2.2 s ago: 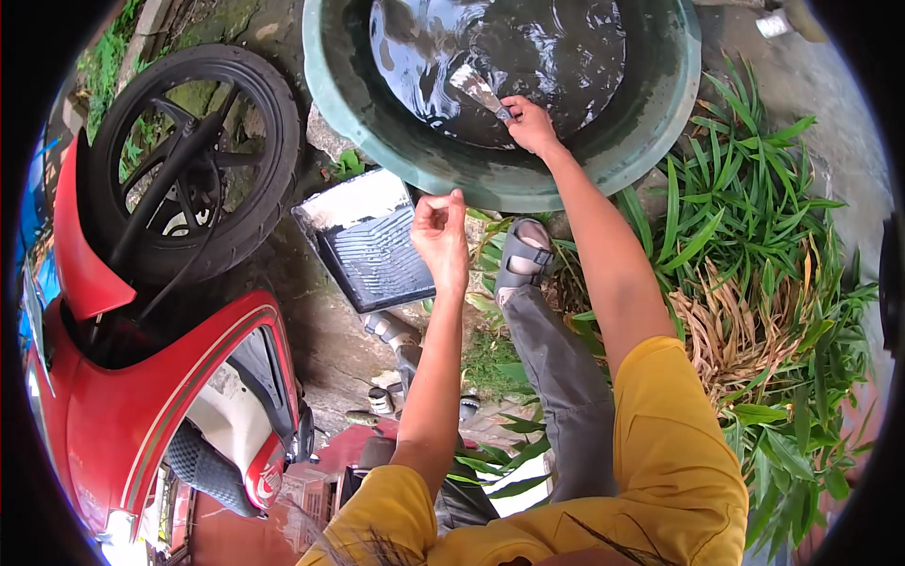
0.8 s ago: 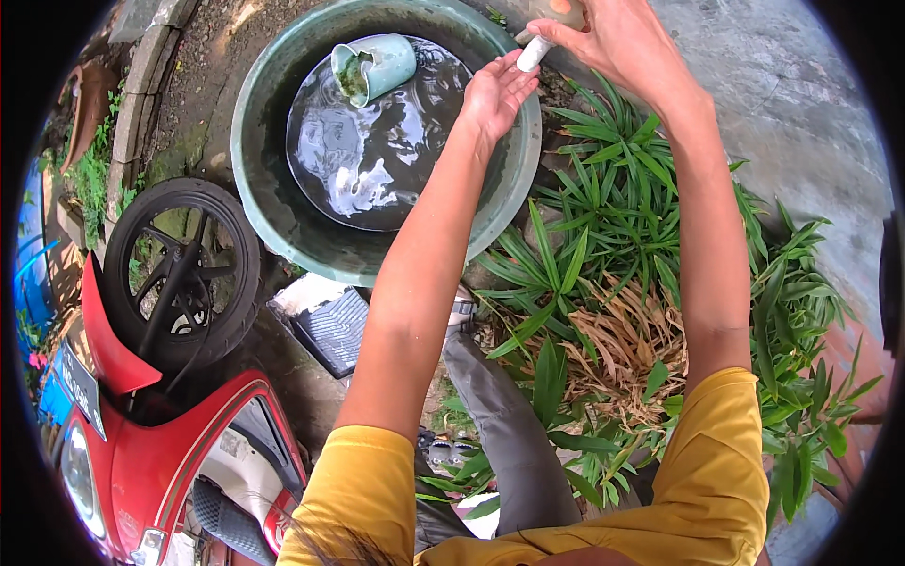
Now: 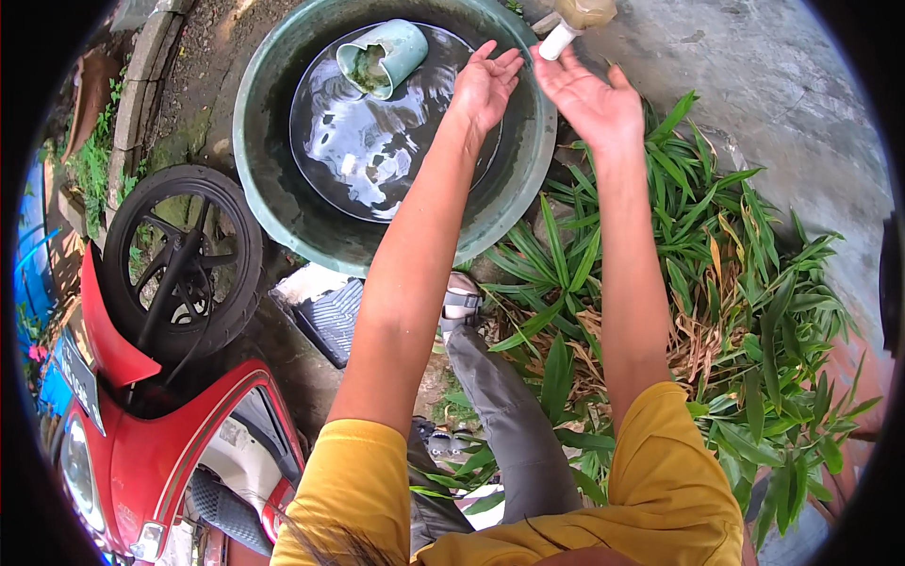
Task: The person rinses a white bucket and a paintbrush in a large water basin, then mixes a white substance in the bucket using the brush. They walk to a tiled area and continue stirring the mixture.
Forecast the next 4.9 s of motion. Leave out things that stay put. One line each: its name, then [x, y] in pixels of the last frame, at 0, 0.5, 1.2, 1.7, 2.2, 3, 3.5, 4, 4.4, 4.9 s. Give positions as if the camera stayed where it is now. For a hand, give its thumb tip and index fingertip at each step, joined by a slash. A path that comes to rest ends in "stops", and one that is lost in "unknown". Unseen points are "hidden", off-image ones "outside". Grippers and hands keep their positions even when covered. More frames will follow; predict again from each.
left hand: [499, 63]/[497, 42] [508, 191]/[465, 175] [315, 430]/[318, 425] [332, 483]/[334, 463] [424, 515]/[427, 511] [468, 521]/[476, 517] [443, 499]/[445, 493] [434, 488]/[435, 484] [436, 492]/[437, 487] [438, 498]/[438, 494]
right hand: [620, 68]/[563, 47] [461, 150]/[461, 126] [333, 440]/[346, 443] [336, 503]/[338, 475] [333, 469]/[327, 450] [337, 508]/[335, 507] [415, 499]/[407, 497] [415, 486]/[415, 483] [416, 485]/[414, 483] [424, 487]/[424, 486]

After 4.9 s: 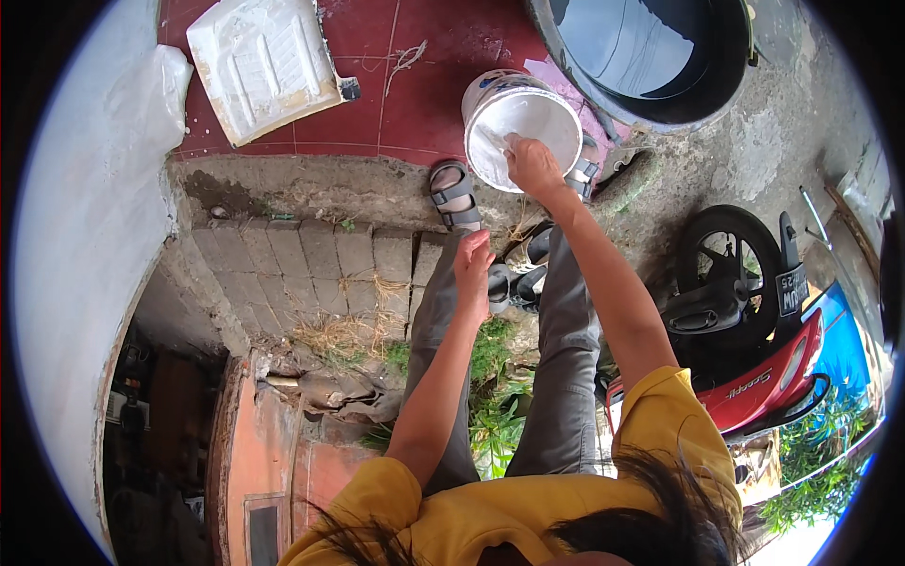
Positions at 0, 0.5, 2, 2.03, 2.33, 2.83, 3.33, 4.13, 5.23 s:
paintbrush: [499, 141] [541, 117] [505, 122] [505, 124] [511, 146] [508, 127] [537, 130] [532, 128] [518, 122]
left hand: [486, 242]/[486, 233] [489, 231]/[492, 224] [492, 230]/[495, 222] [491, 230]/[494, 222] [494, 230]/[496, 222] [492, 229]/[495, 221] [492, 229]/[497, 222] [492, 229]/[497, 221] [485, 88]/[482, 87]
right hand: [513, 152]/[511, 148] [545, 136]/[547, 118] [519, 134]/[515, 132] [519, 137]/[514, 134] [532, 163]/[523, 154] [521, 140]/[517, 131] [542, 150]/[549, 147] [538, 149]/[543, 147] [521, 144]/[524, 131]

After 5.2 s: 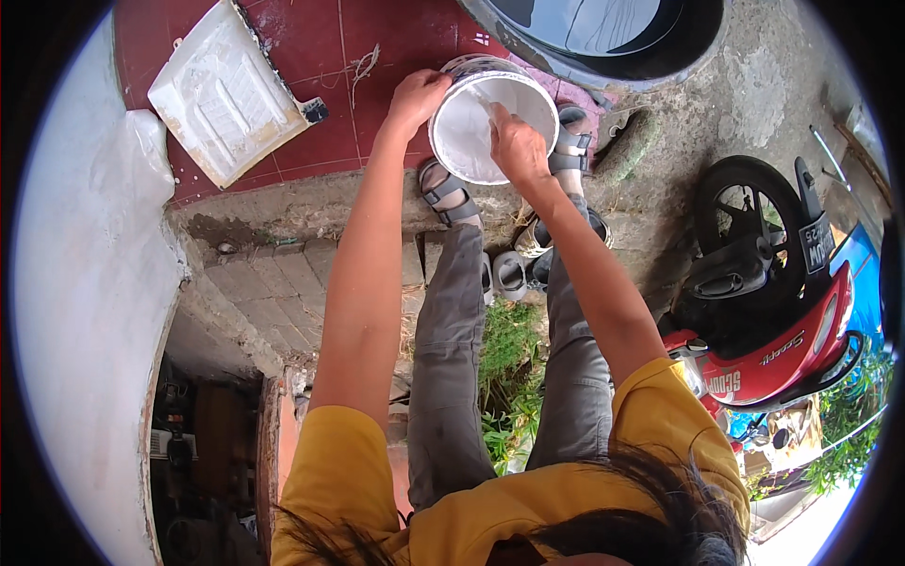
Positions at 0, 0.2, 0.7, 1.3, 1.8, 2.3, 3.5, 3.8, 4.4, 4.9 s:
white paint bucket: [492, 123] [495, 122] [507, 120] [504, 170] [687, 541] hidden hidden hidden hidden hidden
paintbrush: [488, 108] [501, 105] [503, 106] [485, 174] [612, 313] hidden hidden hidden hidden hidden
left hand: [446, 79]/[446, 79] [455, 70]/[453, 75] [499, 142]/[493, 131] [518, 225]/[511, 231] [670, 529]/[652, 520] unknown
right hand: [498, 130]/[499, 116] [508, 138]/[512, 127] [495, 137]/[508, 107] [482, 187]/[489, 179] [602, 338]/[603, 324] [759, 471]/[758, 462] unknown

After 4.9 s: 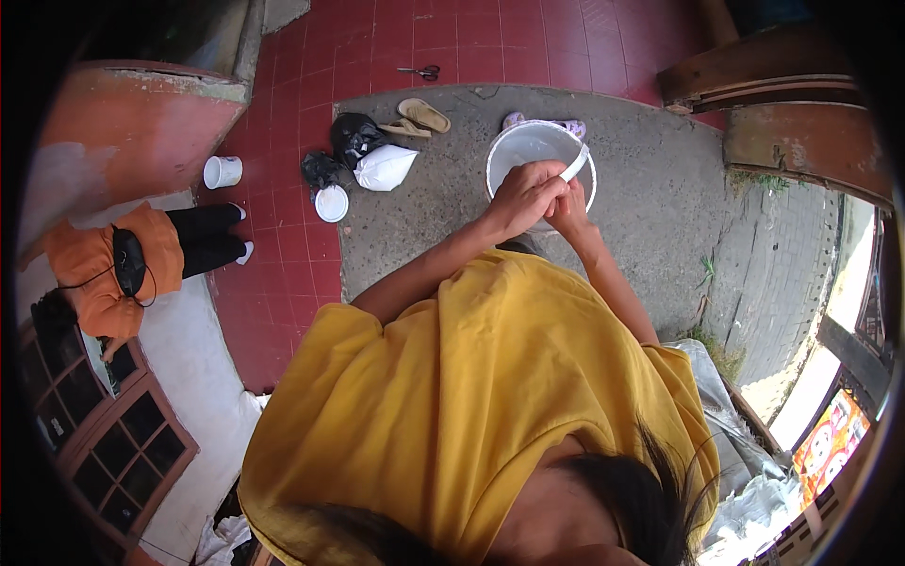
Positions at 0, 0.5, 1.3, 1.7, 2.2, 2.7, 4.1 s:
white paint bucket: [540, 175] outside outside outside outside outside hidden
left hand: [561, 185]/[573, 191] outside outside outside outside outside unknown
right hand: [534, 195]/[538, 194] [545, 17]/[547, 18] outside outside [560, 23]/[554, 21] outside outside

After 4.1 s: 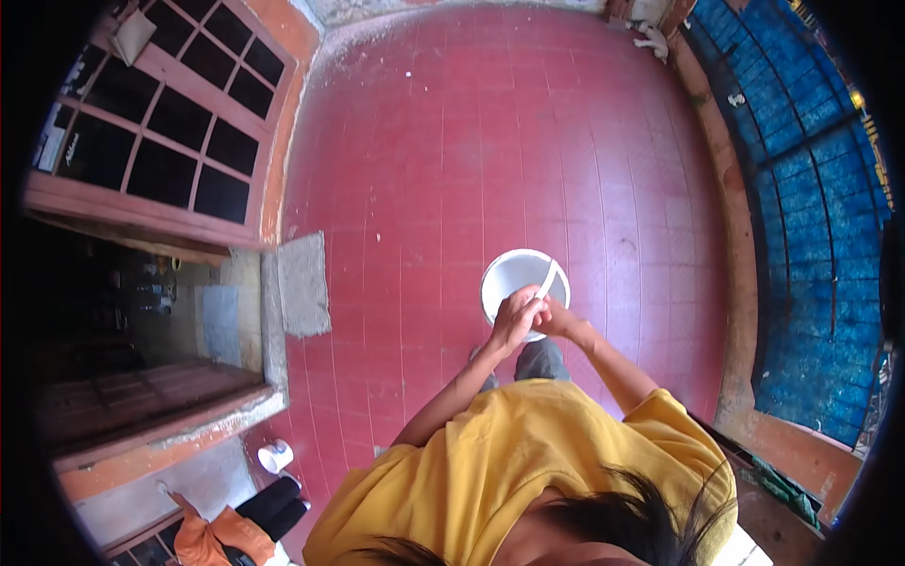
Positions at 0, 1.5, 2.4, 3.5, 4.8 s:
white paint bucket: [525, 293] outside outside stops
left hand: [540, 300]/[546, 304] outside outside outside outside
right hand: [527, 320]/[528, 317] outside outside outside outside

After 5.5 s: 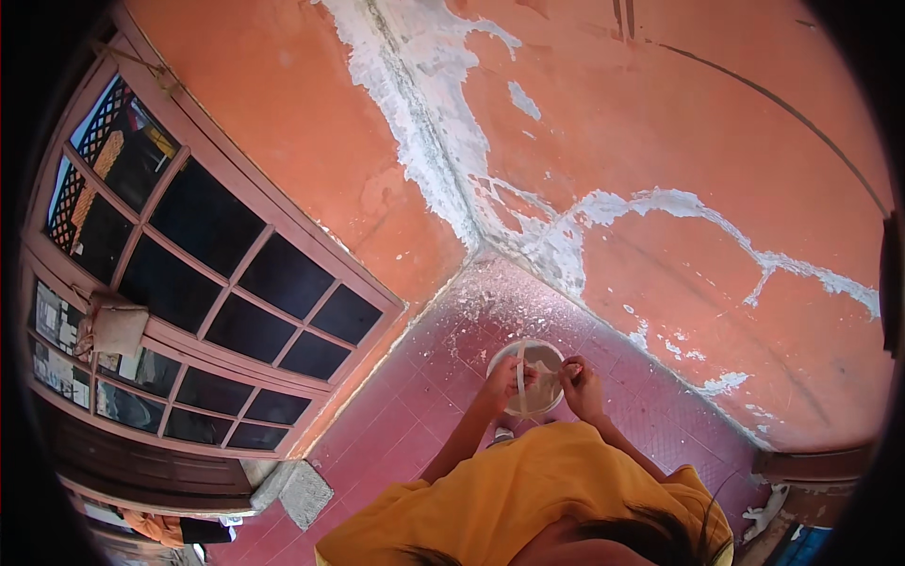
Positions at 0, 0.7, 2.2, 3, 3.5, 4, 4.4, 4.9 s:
white paint bucket: [526, 378] [476, 358] [415, 344] [419, 357] [423, 361] stops
paintbrush: [546, 369] [494, 350] [422, 349] stops
left hand: [516, 359]/[529, 365] [459, 343]/[475, 346] [404, 348]/[410, 349] [407, 355]/[412, 356] [402, 366]/[400, 366] [408, 377]/[406, 379] stops
right hand: [565, 371]/[569, 368] [512, 333]/[514, 332] [430, 349]/[425, 351] [422, 354]/[418, 353] [426, 347]/[424, 345] [428, 349]/[427, 346] stops

